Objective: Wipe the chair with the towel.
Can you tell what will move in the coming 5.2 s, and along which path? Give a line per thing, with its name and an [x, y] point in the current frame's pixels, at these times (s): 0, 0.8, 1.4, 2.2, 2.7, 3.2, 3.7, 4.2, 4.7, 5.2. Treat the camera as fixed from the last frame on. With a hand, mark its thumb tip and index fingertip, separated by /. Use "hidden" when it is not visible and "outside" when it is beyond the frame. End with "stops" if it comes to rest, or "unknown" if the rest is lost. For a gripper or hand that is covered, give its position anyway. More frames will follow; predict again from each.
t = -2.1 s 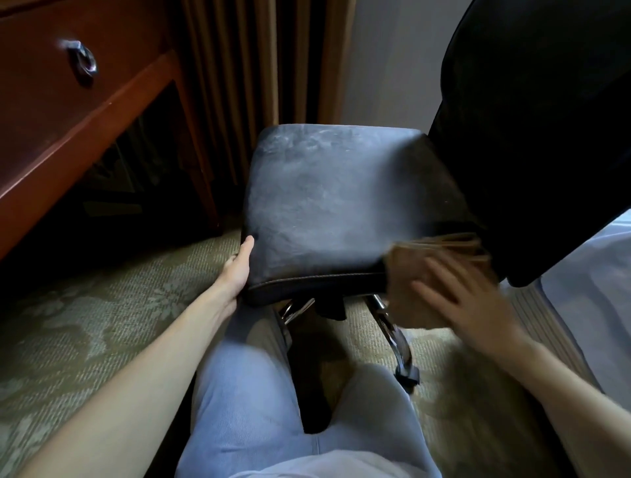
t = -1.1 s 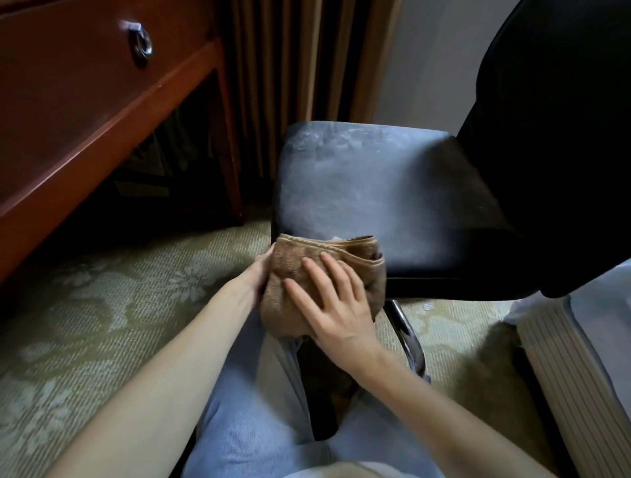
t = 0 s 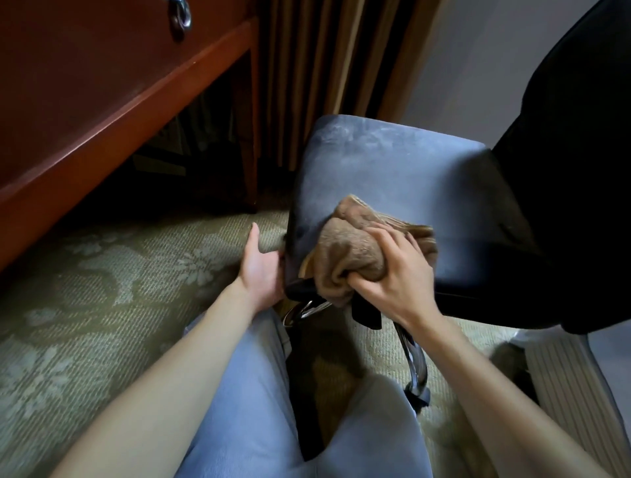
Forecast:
brown towel: [360, 248] [316, 244] [342, 296] [323, 216] [345, 220] [422, 228] [449, 226] [398, 203] [399, 195] [405, 179]
black leather swivel chair: [424, 209] [424, 209] [424, 209] [424, 209] [424, 209] [434, 221] [464, 213] [517, 200] stops
left hand: [259, 220]/[313, 241] [255, 228]/[314, 248] [255, 223]/[323, 247] [265, 220]/[284, 220] [273, 200]/[299, 196] [320, 201]/[311, 220] [311, 178]/[324, 203] [312, 154]/[325, 164] [373, 192]/[351, 190] [370, 205]/[363, 195]
right hand: [351, 276]/[360, 234] [333, 257]/[311, 210] [330, 328]/[310, 295] [315, 231]/[311, 196] [336, 237]/[335, 201] [418, 243]/[428, 216] [435, 238]/[447, 220] [444, 189]/[467, 180] [378, 213]/[416, 195] [445, 181]/[438, 176]

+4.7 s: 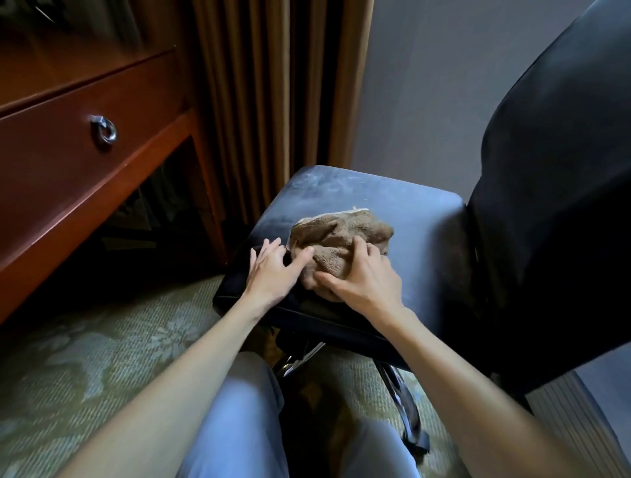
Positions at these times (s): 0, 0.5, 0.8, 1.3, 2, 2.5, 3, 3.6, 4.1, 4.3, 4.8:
brown towel: [337, 248] [336, 236] [314, 252] [313, 255] [339, 184] [326, 214] [285, 268] [358, 270] [447, 285] [453, 280] [289, 272]
left hand: [311, 251]/[296, 249] [305, 267]/[298, 257] [266, 237]/[266, 278] [290, 218]/[299, 224] [315, 196]/[318, 191] [288, 166]/[302, 159] [233, 218]/[242, 212] [245, 247]/[232, 257] [250, 255]/[232, 276] [258, 252]/[249, 275] [257, 285]/[249, 305]
right hand: [318, 271]/[353, 245] [374, 230]/[366, 226] [344, 196]/[326, 216] [338, 200]/[333, 201] [370, 191]/[344, 148] [382, 186]/[376, 180] [328, 235]/[328, 219] [320, 277]/[334, 245] [416, 282]/[458, 246] [428, 273]/[450, 257] [277, 260]/[280, 261]

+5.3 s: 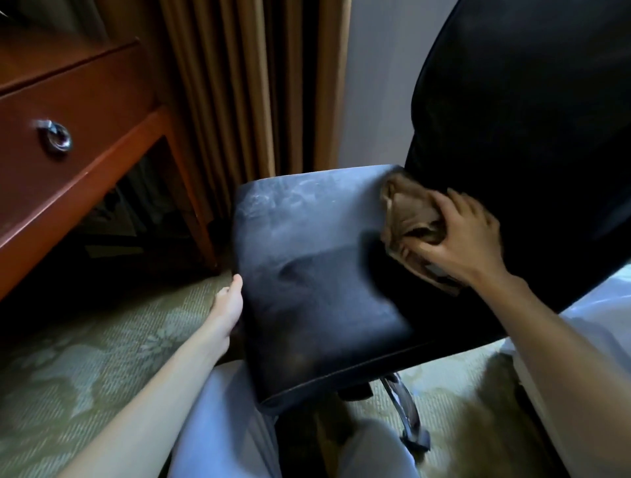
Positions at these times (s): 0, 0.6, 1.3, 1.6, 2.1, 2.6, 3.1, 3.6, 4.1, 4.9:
brown towel: [429, 232] [330, 254] [311, 236] [261, 288] [388, 244] [422, 218] [424, 206] [428, 236] [431, 226] [249, 248]
left hand: [237, 275]/[247, 287] [221, 274]/[259, 292] [161, 278]/[205, 285] [183, 284]/[231, 294] [276, 236]/[282, 228] [365, 223]/[354, 222] [369, 228]/[357, 226] [322, 212]/[330, 221] [291, 253]/[278, 222] [190, 266]/[212, 273]
right hand: [406, 234]/[432, 195] [319, 280]/[328, 252] [291, 269]/[305, 238] [245, 320]/[251, 286] [369, 259]/[386, 213] [415, 236]/[430, 211] [417, 211]/[424, 202] [411, 257]/[427, 228] [419, 232]/[444, 210] [273, 254]/[272, 256]

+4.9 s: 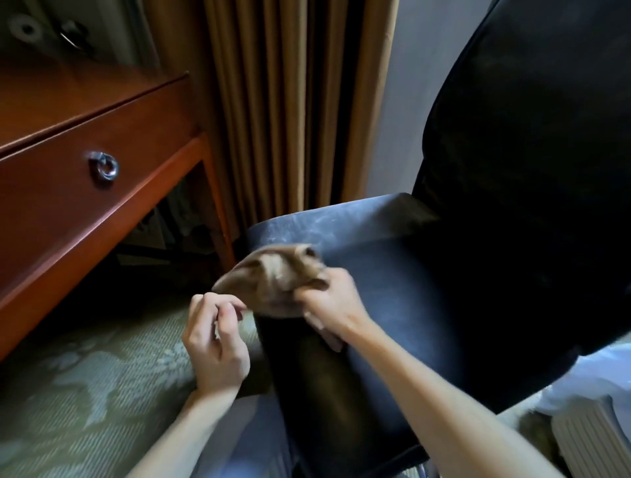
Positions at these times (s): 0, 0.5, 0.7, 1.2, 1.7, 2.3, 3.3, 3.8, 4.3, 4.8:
brown towel: [276, 284] [306, 292] [228, 358] [309, 246] [522, 263] outside outside [617, 224] [552, 298] [539, 300]
black leather swivel chair: [394, 310] [395, 324] [390, 330] [398, 357] [387, 315] [397, 297] [390, 289] [392, 289] [382, 301] [385, 298]
left hand: [217, 302]/[238, 310] [182, 314]/[210, 321] [169, 323]/[199, 329] [254, 270]/[259, 246] [442, 270]/[423, 239] [445, 353]/[431, 312] [458, 325]/[443, 290] [462, 323]/[444, 295] [458, 322]/[445, 292] [444, 323]/[432, 294]
right hand: [300, 293]/[299, 294] [295, 324]/[310, 285] [218, 387]/[217, 361] [326, 269]/[324, 247] [529, 256]/[509, 245] outside outside [587, 264]/[584, 233] [526, 319]/[536, 304] [522, 329]/[531, 307]

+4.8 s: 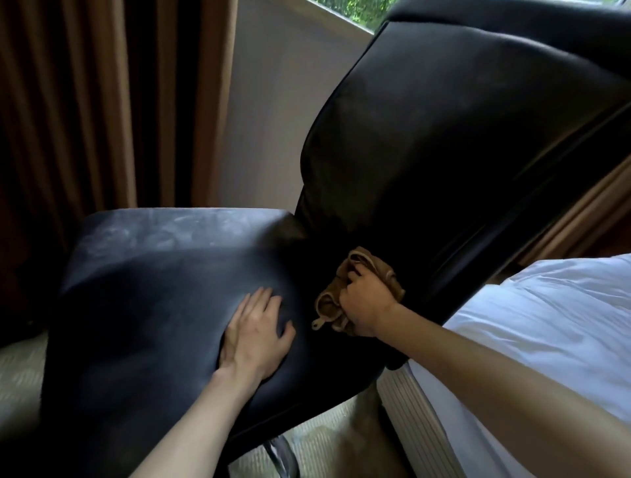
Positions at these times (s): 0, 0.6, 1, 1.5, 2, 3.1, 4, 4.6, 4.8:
brown towel: [357, 291] [372, 270] [388, 331] [384, 281] [506, 63] [436, 64] [421, 34] [309, 252] [304, 167]
black leather swivel chair: [232, 310] [228, 314] [225, 314] [235, 295] [245, 278] [232, 266] [233, 273] [225, 283] [226, 282]
left hand: [288, 325]/[277, 299] [291, 314]/[275, 288] [288, 324]/[273, 305] [297, 298]/[285, 266] [315, 280]/[308, 259] [306, 272]/[305, 251] [306, 276]/[305, 257] [295, 290]/[296, 279] [296, 273]/[297, 262]
right hand: [347, 316]/[353, 297] [357, 286]/[354, 273] [364, 349]/[372, 337] [365, 285]/[362, 282] [459, 97]/[469, 46] [410, 107]/[416, 61] [399, 74]/[406, 35] [315, 262]/[310, 238] [312, 176]/[309, 146]

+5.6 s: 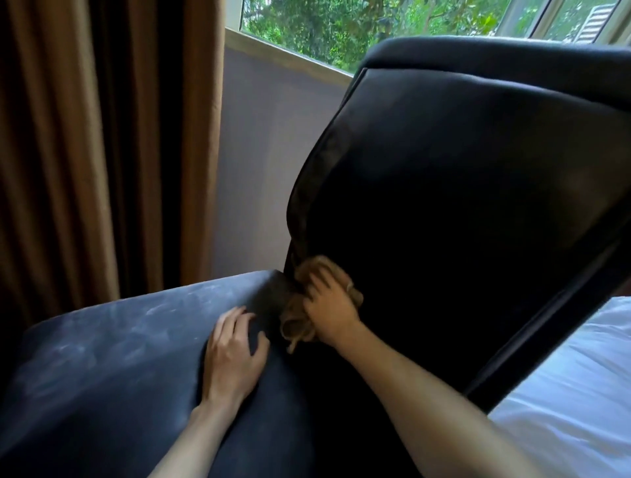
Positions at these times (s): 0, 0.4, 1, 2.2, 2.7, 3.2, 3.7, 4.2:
brown towel: [315, 299] [335, 217] [346, 326] [537, 256] [349, 315] [271, 443] [276, 367] [229, 458]
black leather swivel chair: [222, 379] [227, 384] [235, 380] [243, 409] [229, 431] [226, 429] [251, 435] [254, 443]
left hand: [259, 336]/[251, 326] [262, 341]/[254, 331] [269, 346]/[261, 339] [292, 460]/[289, 396] [250, 430]/[253, 394] [54, 435]/[32, 406] [12, 477]/outside outside
right hand: [307, 303]/[305, 287] [318, 226]/[314, 216] [339, 328]/[338, 313] [498, 288]/[500, 247] [349, 330]/[327, 286] [276, 459]/[275, 417] [272, 394]/[292, 360] [254, 471]/[236, 428]

